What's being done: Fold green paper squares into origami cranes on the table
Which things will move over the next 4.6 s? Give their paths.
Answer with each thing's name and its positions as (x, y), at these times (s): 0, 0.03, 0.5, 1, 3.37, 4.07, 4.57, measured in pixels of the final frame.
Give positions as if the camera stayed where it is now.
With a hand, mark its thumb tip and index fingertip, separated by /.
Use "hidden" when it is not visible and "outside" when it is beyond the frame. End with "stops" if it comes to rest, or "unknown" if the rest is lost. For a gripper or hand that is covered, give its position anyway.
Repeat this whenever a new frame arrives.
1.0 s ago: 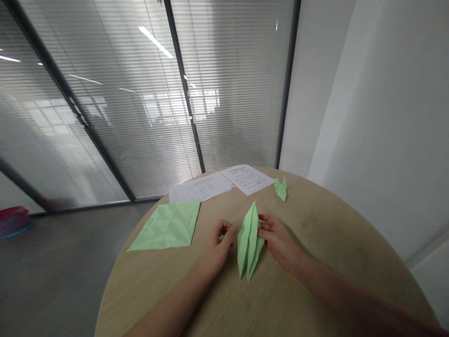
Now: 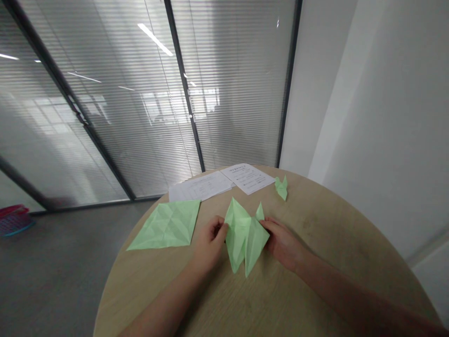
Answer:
creased green paper square: (245, 236) (244, 235) (236, 227) (234, 222) (242, 246) (243, 240) (241, 235)
left hand: (229, 224)/(226, 232) (228, 223)/(226, 231) (215, 216)/(213, 219) (212, 216)/(209, 220) (229, 224)/(231, 228) (228, 222)/(229, 228) (226, 219)/(228, 223)
right hand: (258, 221)/(258, 223) (258, 221)/(258, 223) (261, 223)/(262, 227) (266, 214)/(263, 215) (257, 224)/(253, 227) (264, 232)/(258, 208) (256, 233)/(263, 233)

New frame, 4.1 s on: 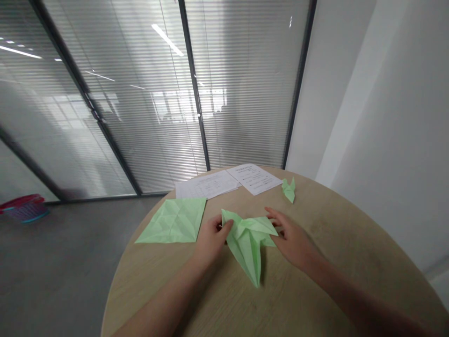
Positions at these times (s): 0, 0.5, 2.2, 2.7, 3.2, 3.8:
creased green paper square: (248, 240) (246, 234) (252, 248) (258, 250) (254, 252) (256, 247)
left hand: (234, 220)/(235, 227) (233, 217)/(234, 222) (230, 220)/(229, 216) (233, 235)/(236, 221) (250, 245)/(245, 227) (226, 241)/(221, 228)
right hand: (270, 233)/(265, 209) (262, 234)/(269, 234) unknown

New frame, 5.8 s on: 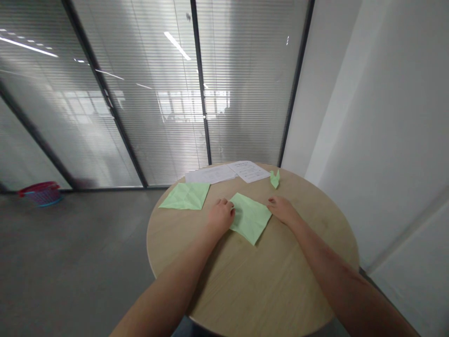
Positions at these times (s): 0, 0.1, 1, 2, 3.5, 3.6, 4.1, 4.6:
creased green paper square: (248, 217) (247, 218) (242, 218) (246, 238) (242, 248) (242, 247) (246, 240) (255, 246)
left hand: (232, 209)/(232, 210) (238, 216)/(238, 214) (229, 214)/(220, 209) (220, 219)/(226, 216) (231, 205)/(229, 203) (230, 204)/(228, 202) (236, 211)/(229, 216) (241, 220)/(230, 225)

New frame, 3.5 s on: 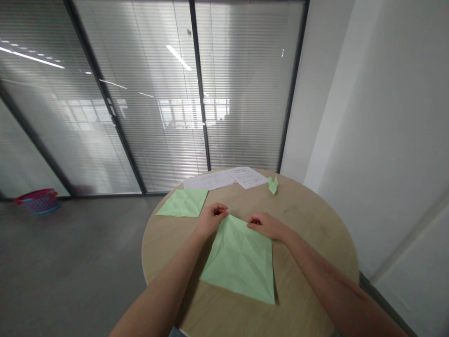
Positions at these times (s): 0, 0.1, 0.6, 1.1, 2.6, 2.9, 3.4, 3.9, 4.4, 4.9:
creased green paper square: (241, 256) (241, 256) (245, 249) (254, 255) (257, 239) (259, 238) (259, 238) (261, 235) stops
left hand: (229, 213)/(227, 210) (228, 211)/(226, 209) (234, 218)/(227, 224) (239, 228)/(228, 233) (235, 225)/(230, 227) (234, 224)/(231, 228) (234, 227)/(228, 233) (231, 229)/(229, 232) (228, 223)/(228, 227) (227, 221)/(229, 225)
right hand: (248, 226)/(249, 229) (249, 226)/(250, 229) (252, 220)/(253, 224) (251, 218)/(252, 224) (261, 206)/(263, 212) (261, 205)/(263, 211) (262, 204)/(263, 210) (264, 203)/(264, 208) stops

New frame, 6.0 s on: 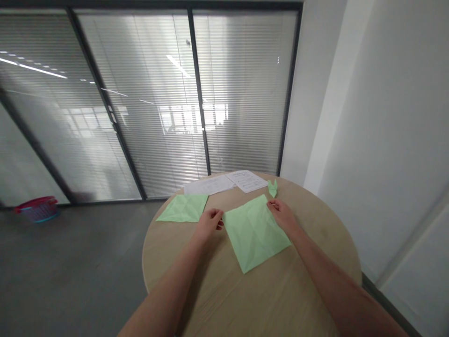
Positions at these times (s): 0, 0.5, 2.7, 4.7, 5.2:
creased green paper square: (256, 231) (253, 222) (188, 205) stops
left hand: (225, 211)/(223, 217) (234, 222)/(231, 228) (173, 200)/(181, 202) (251, 233)/(247, 240) (248, 229)/(242, 236)

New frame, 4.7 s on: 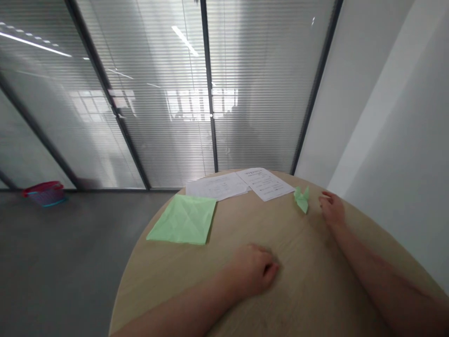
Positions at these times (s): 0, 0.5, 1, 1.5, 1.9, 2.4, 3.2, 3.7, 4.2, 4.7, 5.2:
green origami crane: (302, 200) (300, 200) (292, 225) (280, 241) (278, 248) (275, 254) (274, 259) (278, 265) (274, 256) (270, 263) (267, 261)
left hand: (277, 268)/(270, 277) (272, 261)/(264, 271) (259, 225)/(256, 238) (257, 233)/(262, 220) (256, 238)/(264, 228) (255, 240)/(265, 236) (253, 245)/(266, 240) (262, 246)/(268, 246) (262, 241)/(260, 248) (263, 241)/(262, 240) (257, 236)/(253, 241)

